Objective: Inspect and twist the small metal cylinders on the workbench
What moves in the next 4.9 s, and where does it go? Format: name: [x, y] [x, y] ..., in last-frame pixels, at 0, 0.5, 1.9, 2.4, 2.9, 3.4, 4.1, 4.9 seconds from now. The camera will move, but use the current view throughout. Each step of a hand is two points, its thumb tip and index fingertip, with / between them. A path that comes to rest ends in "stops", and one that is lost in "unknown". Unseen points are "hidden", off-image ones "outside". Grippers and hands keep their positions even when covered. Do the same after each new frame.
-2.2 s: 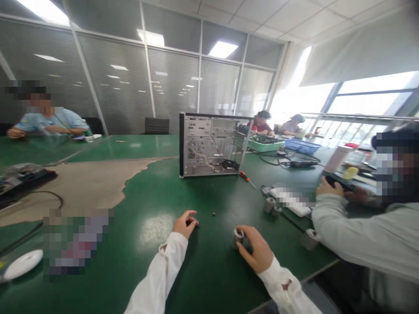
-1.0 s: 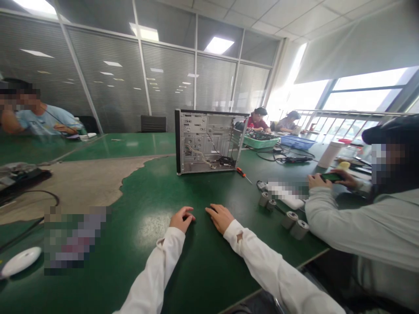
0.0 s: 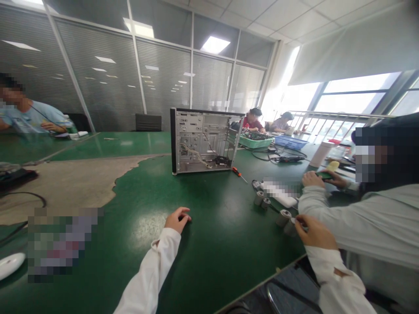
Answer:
small silver metal cylinder: [293, 227] [292, 228] [188, 206] [192, 208] [186, 206] [179, 203] [186, 210] [200, 203]
left hand: [187, 216]/[189, 211] [186, 217]/[189, 212] [187, 215]/[185, 200] [191, 213]/[190, 199] [189, 209]/[185, 200] [176, 202]/[170, 199] [180, 204]/[188, 211] [187, 206]/[194, 213]
right hand: [296, 222]/[296, 221] [294, 221]/[295, 215] [200, 206]/[203, 192] [200, 206]/[201, 193] [202, 205]/[200, 194] [200, 210]/[197, 198] [197, 220]/[192, 203] [199, 208]/[201, 193]

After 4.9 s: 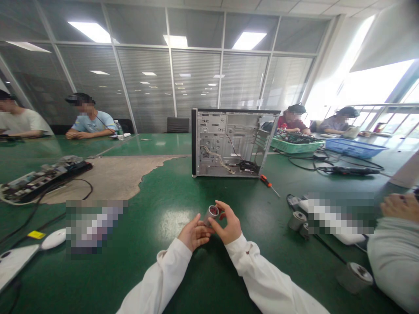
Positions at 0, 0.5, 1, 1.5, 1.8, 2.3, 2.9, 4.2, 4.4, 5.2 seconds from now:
small silver metal cylinder: [211, 215] [207, 220] [196, 213] [195, 212] [194, 211] [196, 216] [194, 219] [199, 225] [199, 224] [192, 218]
left hand: [200, 214]/[206, 223] [201, 216]/[212, 228] [186, 210]/[207, 218] [194, 212]/[189, 213] [199, 217]/[187, 206] [194, 228]/[196, 207] [201, 224]/[194, 213] [203, 228]/[204, 220] [203, 227]/[204, 219] [198, 221]/[194, 213]
right hand: [213, 220]/[216, 202] [212, 229]/[209, 209] [217, 221]/[216, 204] [216, 218]/[215, 205] [214, 219]/[213, 206] [212, 222]/[211, 207] [211, 223]/[207, 212] [210, 228]/[205, 224] [211, 226]/[206, 222] [214, 224]/[212, 219]

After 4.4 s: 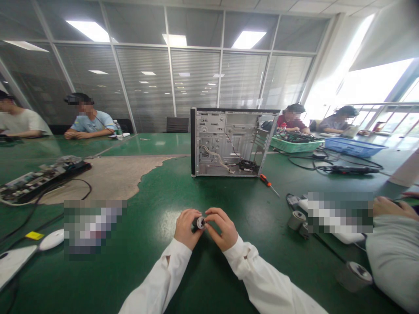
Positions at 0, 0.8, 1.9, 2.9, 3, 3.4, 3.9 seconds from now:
small silver metal cylinder: [198, 224] [191, 218] [193, 218] [342, 307] [348, 305] [370, 297] [369, 299]
tiny dark metal nut: [202, 222] hidden hidden [211, 223] [211, 223] [211, 223] hidden
left hand: [202, 227]/[203, 219] [197, 221]/[193, 213] [187, 227]/[192, 210] [198, 223]/[198, 212] [198, 223]/[198, 212] [197, 224]/[198, 214] [194, 223]/[194, 212]
right hand: [210, 226]/[205, 222] [213, 223]/[212, 219] [211, 223]/[208, 212] [322, 309]/[328, 288] unknown

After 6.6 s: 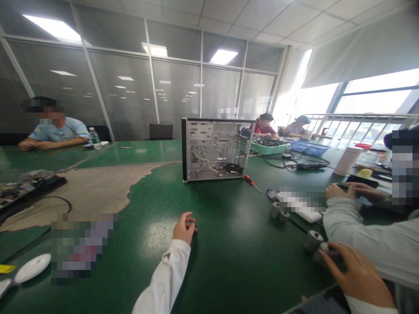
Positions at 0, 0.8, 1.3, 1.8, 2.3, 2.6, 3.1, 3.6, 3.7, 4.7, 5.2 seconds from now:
small silver metal cylinder: [323, 254] [301, 233] [287, 220] [204, 218] [200, 217] [201, 218] [192, 216] [197, 218] [196, 217] [197, 222] [197, 222]
left hand: [193, 224]/[193, 215] [193, 223]/[192, 215] [194, 224]/[193, 215] [191, 223]/[189, 214] [199, 222]/[198, 210] [201, 224]/[199, 210] [197, 219]/[188, 207] [196, 216]/[188, 210] [195, 215]/[188, 210] [196, 213]/[198, 213] [197, 215]/[199, 212]

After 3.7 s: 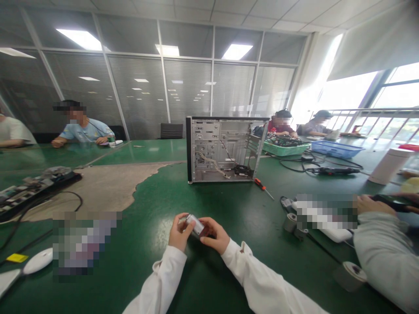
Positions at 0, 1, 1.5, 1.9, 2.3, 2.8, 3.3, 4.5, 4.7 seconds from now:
small silver metal cylinder: [195, 225] [195, 231] [195, 232] [195, 232] [201, 228] [207, 219] [205, 221] [195, 223] [197, 222]
left hand: [194, 222]/[188, 216] [195, 220]/[198, 220] [196, 222]/[199, 219] [196, 223]/[200, 219] [195, 221]/[201, 220] [197, 221]/[201, 220] [197, 222]/[199, 220] [189, 218]/[195, 220] [193, 221]/[195, 220]
right hand: [201, 241]/[199, 222] [198, 245]/[201, 217] [198, 248]/[201, 218] [198, 246]/[201, 217] [204, 229]/[204, 218] [215, 212]/[206, 217] [211, 217]/[208, 218] [213, 218]/[210, 213] [212, 218]/[210, 213]

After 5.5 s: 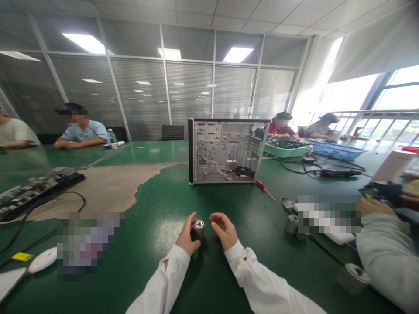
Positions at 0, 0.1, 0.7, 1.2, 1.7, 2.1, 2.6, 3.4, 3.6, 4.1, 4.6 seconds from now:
small silver metal cylinder: [198, 230] [198, 230] [198, 229] [198, 230] [194, 227] [188, 225] [187, 225] [189, 226] [189, 226] [189, 224] [194, 230]
tiny dark metal nut: hidden hidden hidden [201, 230] [206, 229] [210, 228] [214, 227] [214, 227] [214, 227] [214, 227] hidden
left hand: [199, 242]/[197, 214] [198, 242]/[198, 215] [203, 236]/[200, 225] [201, 233]/[201, 225] [198, 231]/[195, 222] [194, 228]/[189, 221] [194, 230]/[188, 217] [185, 237]/[187, 216] [182, 236]/[185, 215] [179, 230]/[180, 214] [179, 230]/[177, 215]
right hand: [211, 224]/[212, 217] [210, 226]/[211, 219] [207, 229]/[206, 224] [206, 235]/[202, 228] [213, 225]/[210, 222] [216, 227]/[214, 226] [223, 215]/[221, 210] [220, 220]/[215, 214] [212, 229]/[206, 221] [190, 234]/[194, 213] [195, 238]/[198, 216]

